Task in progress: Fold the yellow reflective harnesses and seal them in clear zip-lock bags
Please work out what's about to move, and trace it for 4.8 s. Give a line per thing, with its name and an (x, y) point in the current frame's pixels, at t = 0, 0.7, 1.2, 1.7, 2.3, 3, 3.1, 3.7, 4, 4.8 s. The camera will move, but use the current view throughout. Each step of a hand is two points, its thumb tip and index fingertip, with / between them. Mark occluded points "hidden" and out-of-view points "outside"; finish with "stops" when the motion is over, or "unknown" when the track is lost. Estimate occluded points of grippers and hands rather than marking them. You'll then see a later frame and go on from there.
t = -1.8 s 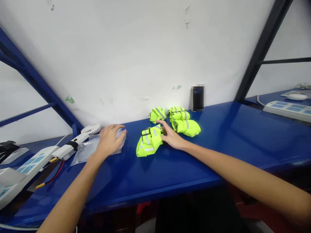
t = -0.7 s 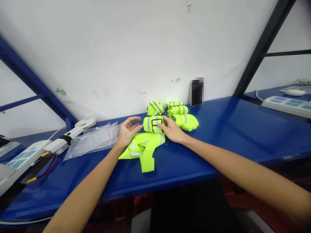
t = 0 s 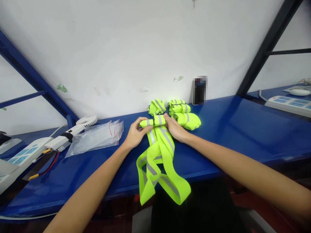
yellow reflective harness: (158, 149) (152, 161) (154, 161) (158, 161) (161, 161) stops
left hand: (151, 126)/(149, 121) (133, 114)/(145, 112) (148, 122)/(147, 119) (141, 116)/(152, 120) (153, 128)/(150, 122) (153, 129)/(154, 121) (156, 130)/(156, 122) (154, 127)/(151, 121) stops
right hand: (161, 115)/(154, 118) (157, 121)/(153, 117) (159, 116)/(154, 116) (155, 125)/(152, 126) (155, 127)/(154, 125) (155, 127)/(154, 123) (155, 127)/(154, 120) (159, 125)/(153, 116) (159, 126)/(154, 118) (156, 124)/(153, 119)

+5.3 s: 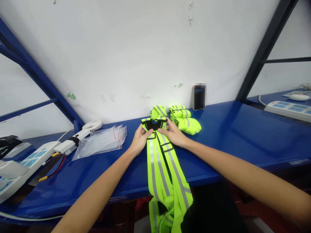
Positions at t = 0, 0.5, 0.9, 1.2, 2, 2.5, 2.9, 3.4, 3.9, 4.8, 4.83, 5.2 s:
yellow reflective harness: (163, 165) (164, 165) (164, 165) (163, 166) (163, 165) (164, 164) (163, 163) (162, 164) (163, 164) (155, 159) (155, 159) (149, 159)
left hand: (153, 129)/(151, 121) (159, 137)/(152, 121) (159, 135)/(151, 121) (158, 134)/(150, 124) (156, 133)/(156, 131) (159, 133)/(161, 130) (150, 124)/(152, 119) (144, 127)/(148, 123) (152, 136)/(150, 123) (149, 138)/(147, 126) (149, 138)/(147, 126) (148, 136)/(146, 126)
right hand: (157, 129)/(158, 121) (160, 128)/(160, 120) (159, 129)/(158, 120) (159, 127)/(156, 122) (158, 129)/(161, 112) (156, 128)/(159, 121) (158, 126)/(160, 120) (160, 130)/(155, 123) (157, 133)/(158, 122) (154, 138)/(157, 119) (154, 138)/(156, 119) (159, 124)/(154, 121)

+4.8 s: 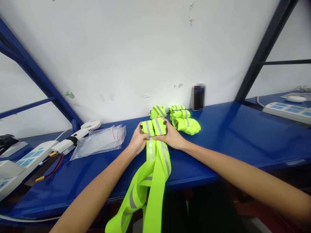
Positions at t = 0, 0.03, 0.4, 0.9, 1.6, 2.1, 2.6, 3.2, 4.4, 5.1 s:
yellow reflective harness: (155, 159) (154, 159) (148, 159) (150, 158) (150, 158) (149, 158) (158, 153) (154, 145) (154, 146) (155, 138)
left hand: (149, 138)/(146, 126) (148, 138)/(146, 126) (148, 136)/(146, 126) (149, 135)/(149, 125) (154, 131)/(149, 121) (150, 131)/(147, 125) (153, 136)/(152, 119) (151, 127)/(149, 120) (155, 131)/(153, 123) (154, 131)/(155, 126)
right hand: (153, 138)/(156, 119) (154, 138)/(156, 119) (158, 124)/(153, 121) (157, 131)/(154, 120) (156, 134)/(154, 119) (157, 127)/(153, 123) (166, 133)/(157, 124) (157, 131)/(161, 115) (157, 134)/(152, 123) (160, 124)/(159, 113)

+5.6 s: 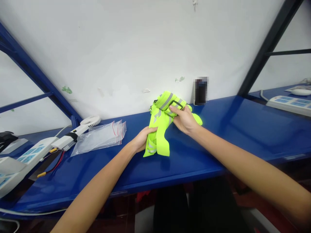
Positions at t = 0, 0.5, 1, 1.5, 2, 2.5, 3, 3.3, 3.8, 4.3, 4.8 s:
yellow reflective harness: (162, 120) (161, 123) (156, 131) (156, 133) (156, 136) (156, 134) (156, 133) (158, 131) (164, 118) (162, 127) (160, 130)
left hand: (160, 129)/(162, 131) (159, 132)/(165, 126) (163, 133)/(163, 133) (163, 134)/(161, 132) (160, 130)/(162, 128) (156, 128)/(157, 118) (154, 131)/(153, 114) (157, 129)/(149, 112) (156, 135)/(159, 116) (158, 133)/(159, 130) (158, 128)/(156, 120)
right hand: (169, 105)/(168, 97) (166, 112)/(168, 101) (161, 123)/(157, 111) (162, 125)/(155, 115) (163, 130)/(154, 121) (158, 128)/(159, 108) (159, 132)/(152, 113) (158, 130)/(153, 120) (166, 115)/(170, 110) (162, 123)/(163, 122) (161, 125)/(154, 125)

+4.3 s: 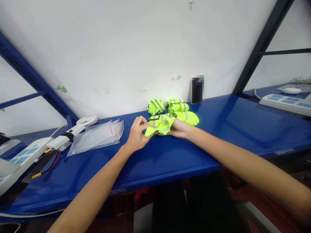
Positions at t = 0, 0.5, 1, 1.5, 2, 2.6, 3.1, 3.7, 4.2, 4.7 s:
yellow reflective harness: (160, 125) (157, 128) (159, 131) (157, 130) (152, 127) (153, 128) (154, 131) (151, 129) (150, 130) (153, 133)
left hand: (156, 131)/(156, 128) (156, 127)/(153, 119) (163, 132)/(158, 115) (161, 131)/(162, 127) (153, 121)/(151, 121) (152, 120)/(151, 115) (156, 125)/(154, 125) (150, 120)/(145, 127) (145, 117)/(141, 128) (143, 119)/(148, 117)
right hand: (159, 121)/(160, 120) (158, 123)/(152, 124) (157, 124)/(151, 126) (155, 123)/(152, 124) (153, 121)/(149, 122) (154, 121)/(152, 122) (156, 124)/(156, 123) (153, 131)/(150, 116) (151, 131)/(145, 118) (153, 139)/(143, 124)

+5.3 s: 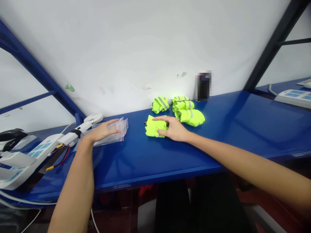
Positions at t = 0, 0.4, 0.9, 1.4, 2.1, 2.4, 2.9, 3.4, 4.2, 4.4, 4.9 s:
clear zip-lock bag: (103, 134) (107, 132) (108, 130) (103, 117) (127, 118) (128, 120) (135, 123) (137, 121) (136, 122) stops
left hand: (120, 129)/(119, 119) (125, 129)/(124, 118) (125, 127)/(125, 121) (109, 116)/(107, 106) (140, 122)/(146, 114) (147, 125)/(153, 120) (148, 125)/(154, 115) (156, 132)/(162, 121) (151, 131)/(151, 113) (151, 131)/(151, 114) (152, 131)/(153, 117)
right hand: (160, 131)/(153, 120) (160, 129)/(154, 118) (160, 129)/(154, 118) (159, 128)/(154, 116) (157, 128)/(154, 115) (157, 125)/(154, 115) (159, 127)/(154, 119) (160, 122)/(157, 115) (160, 122)/(157, 115) (159, 123)/(157, 116) (161, 119)/(158, 117)

